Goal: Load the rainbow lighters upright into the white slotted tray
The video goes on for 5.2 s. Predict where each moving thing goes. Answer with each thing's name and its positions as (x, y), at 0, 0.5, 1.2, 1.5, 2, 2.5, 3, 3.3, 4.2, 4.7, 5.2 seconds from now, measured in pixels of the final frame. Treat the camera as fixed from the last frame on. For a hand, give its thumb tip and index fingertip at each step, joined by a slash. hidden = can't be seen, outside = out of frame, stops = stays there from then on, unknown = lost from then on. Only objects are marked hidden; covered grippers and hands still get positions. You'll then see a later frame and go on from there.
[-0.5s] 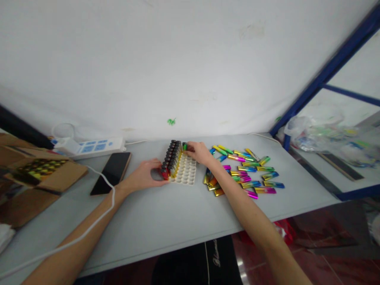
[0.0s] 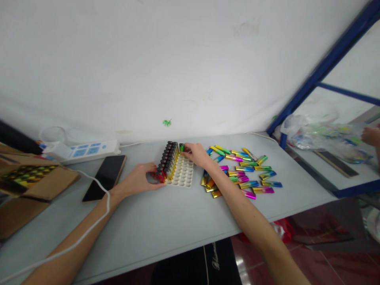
green-gold lighter: (222, 149) (222, 149) (222, 149) (222, 149) (222, 149) (218, 135) (203, 146) (198, 154) (188, 152) (181, 152) (181, 151)
right hand: (182, 154)/(182, 154) (215, 144)/(214, 144) (238, 146)/(237, 145) (238, 148)/(236, 146) (222, 150)/(223, 149) (216, 135)/(215, 135) (198, 144)/(195, 143) (190, 148)/(198, 160) (186, 149)/(192, 156) (181, 152)/(184, 154) (186, 157)/(187, 155)

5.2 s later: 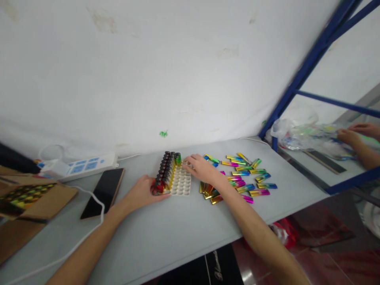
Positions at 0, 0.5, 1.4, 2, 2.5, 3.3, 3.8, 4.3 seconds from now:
green-gold lighter: (212, 159) (211, 157) (196, 155) (199, 156) (194, 163) (181, 162) stops
right hand: (184, 165)/(185, 164) (210, 158)/(211, 156) (192, 156)/(194, 153) (192, 150)/(196, 159) (191, 160)/(196, 169) (181, 162)/(181, 160) (178, 162)/(180, 161) (178, 164)/(183, 165)

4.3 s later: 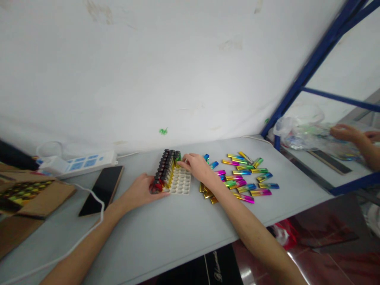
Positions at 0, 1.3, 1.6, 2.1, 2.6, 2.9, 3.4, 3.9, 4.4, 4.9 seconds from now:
green-gold lighter: (200, 161) (200, 161) (200, 161) (202, 163) (202, 158) (202, 155) (188, 160) (192, 166) (185, 163) (181, 163)
right hand: (178, 163)/(182, 164) (216, 158)/(214, 156) (205, 162)/(202, 158) (202, 169)/(201, 164) (200, 161)/(202, 161) (199, 151)/(208, 158) (184, 155)/(185, 159) (190, 154)/(193, 169) (181, 157)/(182, 164) (179, 160)/(185, 164)

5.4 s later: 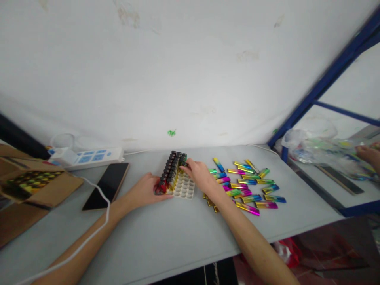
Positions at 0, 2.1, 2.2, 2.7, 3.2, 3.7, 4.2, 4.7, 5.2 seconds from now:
green-gold lighter: hidden (207, 162) (204, 163) (186, 168) (183, 170) stops
right hand: (180, 168)/(183, 169) (199, 158)/(204, 168) unknown

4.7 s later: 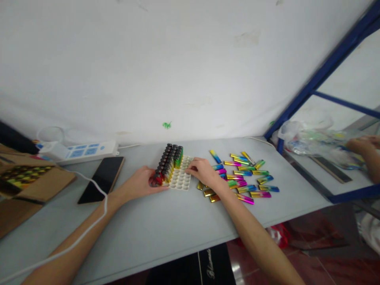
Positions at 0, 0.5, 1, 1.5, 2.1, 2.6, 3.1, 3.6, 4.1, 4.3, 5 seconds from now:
green-gold lighter: (259, 165) (259, 165) (259, 165) (255, 165) (242, 154) (191, 165) (193, 167) (192, 168) (184, 164) (180, 165) (177, 168)
right hand: (185, 171)/(189, 175) (191, 162)/(192, 164) (254, 166)/(248, 164) (244, 169)/(245, 167) (246, 145)/(244, 144) (190, 152)/(189, 156) (182, 162)/(191, 175) (182, 165)/(191, 175) (180, 165)/(186, 172) (179, 164)/(183, 170) (176, 170)/(181, 170)

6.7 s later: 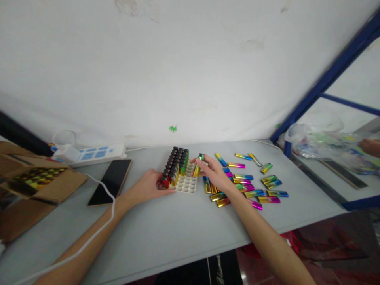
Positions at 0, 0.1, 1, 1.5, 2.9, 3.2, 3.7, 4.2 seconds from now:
green-gold lighter: (198, 165) (197, 166) (202, 170) (189, 170) (182, 172) stops
green-gold lighter: (267, 168) (267, 168) (267, 168) (267, 168) (267, 168) (267, 168) (251, 168) (241, 161)
pink-gold lighter: (224, 202) (224, 202) (224, 202) (224, 202) (224, 202) (224, 202) (218, 203) (203, 213)
pink-gold lighter: (254, 204) (254, 204) (254, 204) (254, 204) (254, 204) (254, 204) (249, 210) (250, 214)
right hand: (195, 160)/(194, 164) (194, 162)/(193, 167) (192, 166)/(198, 176) (186, 169)/(192, 177) (235, 159)/(235, 162) (267, 163)/(268, 162) (242, 166)/(246, 159) (233, 162)/(236, 157)

